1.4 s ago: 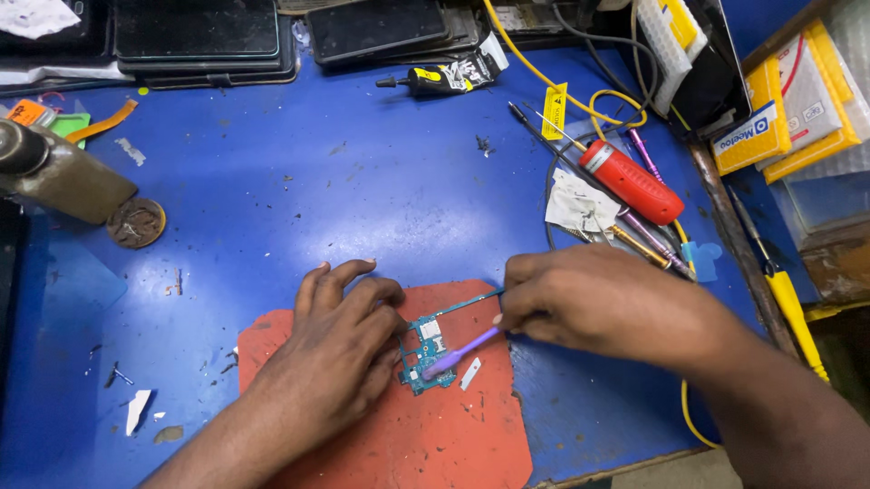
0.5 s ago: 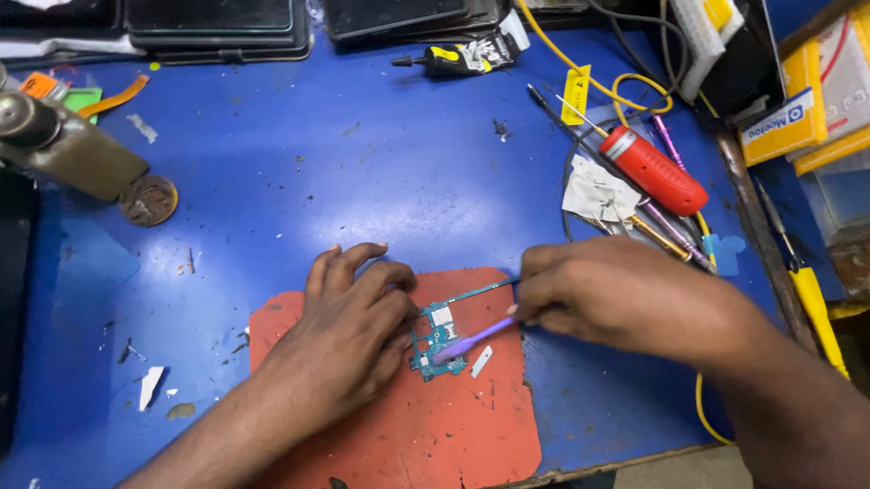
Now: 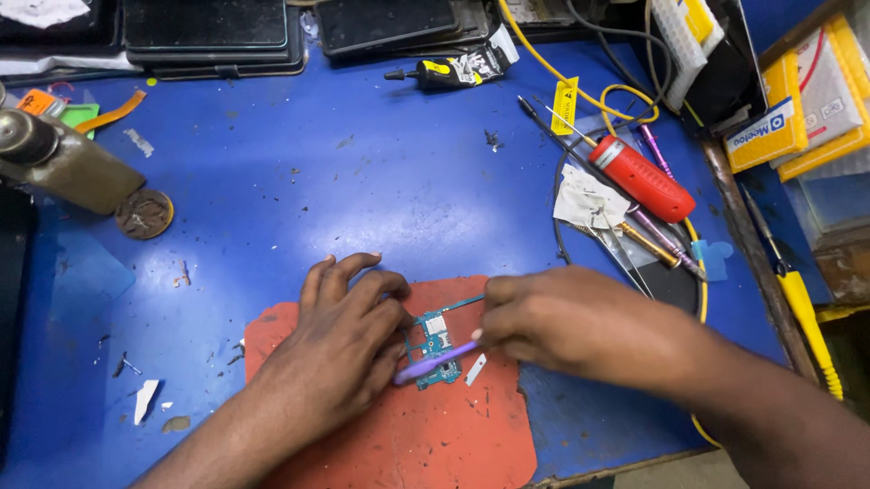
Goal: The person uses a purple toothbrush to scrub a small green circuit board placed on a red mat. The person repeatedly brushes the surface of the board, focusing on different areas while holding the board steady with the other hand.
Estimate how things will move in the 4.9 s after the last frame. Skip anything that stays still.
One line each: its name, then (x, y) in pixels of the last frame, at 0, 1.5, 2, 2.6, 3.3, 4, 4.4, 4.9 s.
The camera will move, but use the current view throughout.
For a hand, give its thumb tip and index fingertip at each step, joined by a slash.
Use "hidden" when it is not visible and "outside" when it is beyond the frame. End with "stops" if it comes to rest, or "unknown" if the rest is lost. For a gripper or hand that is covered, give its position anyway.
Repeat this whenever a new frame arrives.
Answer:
purple toothbrush: (438, 360) (467, 354) (434, 372) (442, 365) (430, 364) (444, 371) (461, 363) (433, 375)

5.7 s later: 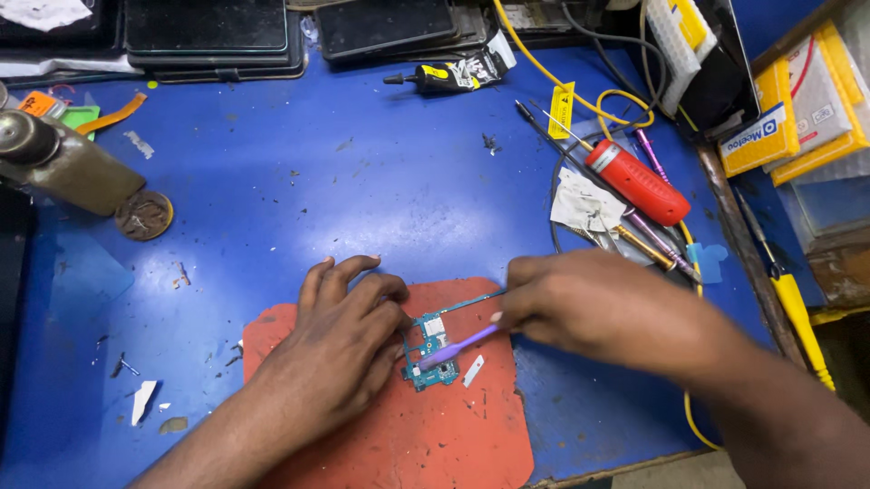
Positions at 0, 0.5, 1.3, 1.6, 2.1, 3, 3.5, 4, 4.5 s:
purple toothbrush: (459, 346) (451, 357) (470, 326) (468, 330) (449, 338) (446, 340) (470, 347) (443, 360) (444, 369)
right hand: (521, 343)/(490, 330) (512, 347)/(487, 333) (523, 328)/(506, 312) (521, 335)/(501, 317) (518, 332)/(494, 317) (529, 334)/(512, 321) (527, 345)/(508, 333) (520, 356)/(484, 338) (519, 364)/(483, 346)

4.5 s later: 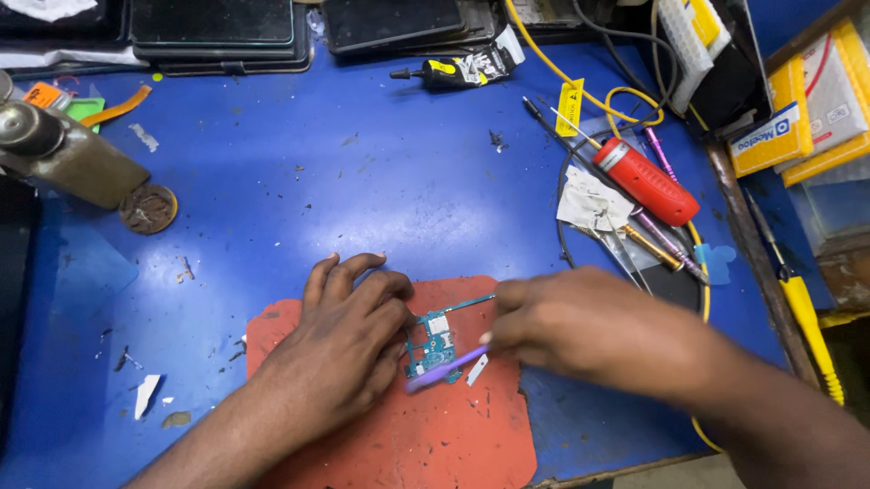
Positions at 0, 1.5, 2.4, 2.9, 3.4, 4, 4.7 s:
purple toothbrush: (449, 367) (472, 347) (453, 361) (438, 365) (465, 356) (460, 364) (456, 339)
left hand: (397, 354)/(405, 324) (400, 354)/(402, 324) (399, 351)/(402, 322) (399, 351)/(402, 324) (398, 352)/(403, 322) (398, 350)/(403, 323) (402, 347)/(424, 336)
right hand: (524, 362)/(488, 344) (520, 344)/(492, 330) (521, 353)/(493, 342) (510, 358)/(483, 344) (521, 351)/(499, 341) (525, 347)/(509, 339) (491, 295)/(482, 299)

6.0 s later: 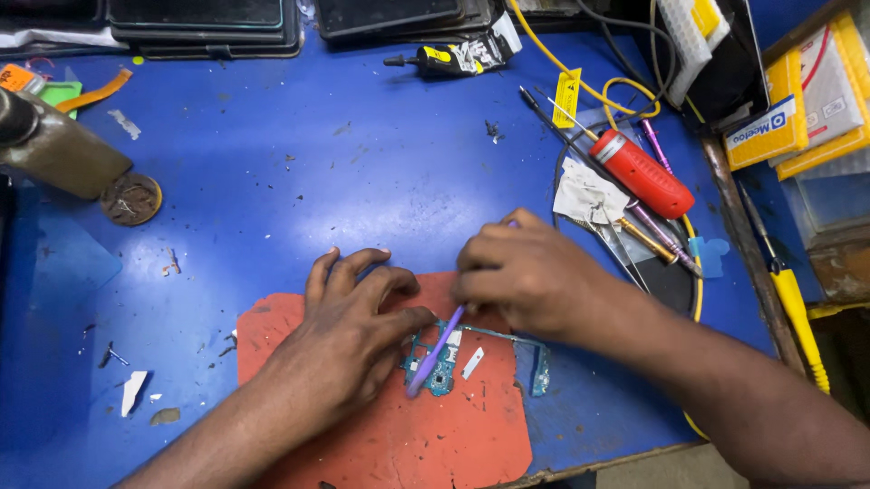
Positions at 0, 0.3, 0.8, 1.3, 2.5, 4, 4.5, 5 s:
purple toothbrush: (436, 350) (433, 355) (441, 327) (435, 362) (457, 342) stops
right hand: (476, 314)/(471, 298) (476, 315)/(467, 302) (478, 288)/(462, 285) (483, 315)/(470, 305) (506, 289)/(488, 285) (508, 295)/(482, 299) (498, 298)/(481, 303) (506, 300)/(481, 302)

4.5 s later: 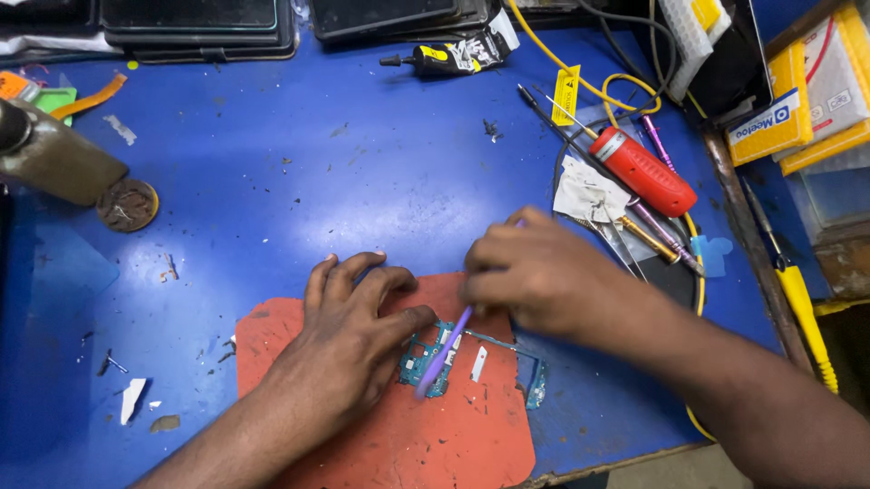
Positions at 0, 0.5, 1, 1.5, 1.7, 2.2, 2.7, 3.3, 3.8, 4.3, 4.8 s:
purple toothbrush: (444, 350) (449, 348) (448, 334) (436, 358) (447, 335) (440, 348) (455, 314) (474, 312) (463, 337) (460, 333) (440, 369)
right hand: (495, 299)/(478, 305) (504, 301)/(478, 303) (501, 288)/(478, 290) (486, 307)/(477, 306) (500, 290)/(476, 294) (495, 293)/(479, 296) (499, 276)/(478, 275) (510, 262)/(502, 265) (521, 288)/(488, 287) (502, 290)/(478, 292) (485, 317)/(473, 312)

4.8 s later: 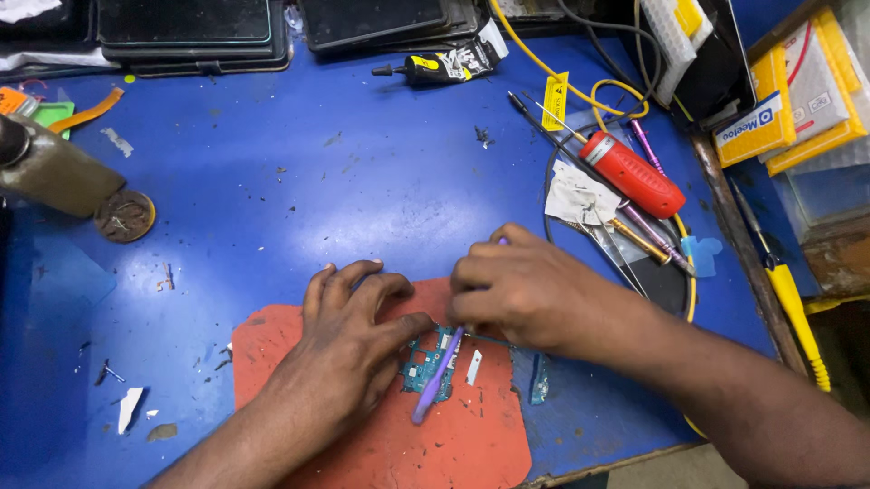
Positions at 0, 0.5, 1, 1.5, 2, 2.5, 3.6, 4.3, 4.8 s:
purple toothbrush: (439, 372) (459, 336) (434, 373) (447, 342) (433, 361) (418, 371) (450, 347) (457, 341) (441, 383)
right hand: (482, 320)/(471, 315) (493, 292)/(477, 298) (484, 317)/(466, 313) (487, 299)/(470, 300) (479, 326)/(466, 312) (473, 323)/(458, 319) (490, 301)/(471, 307) (499, 295)/(478, 299) (490, 324)/(472, 320)

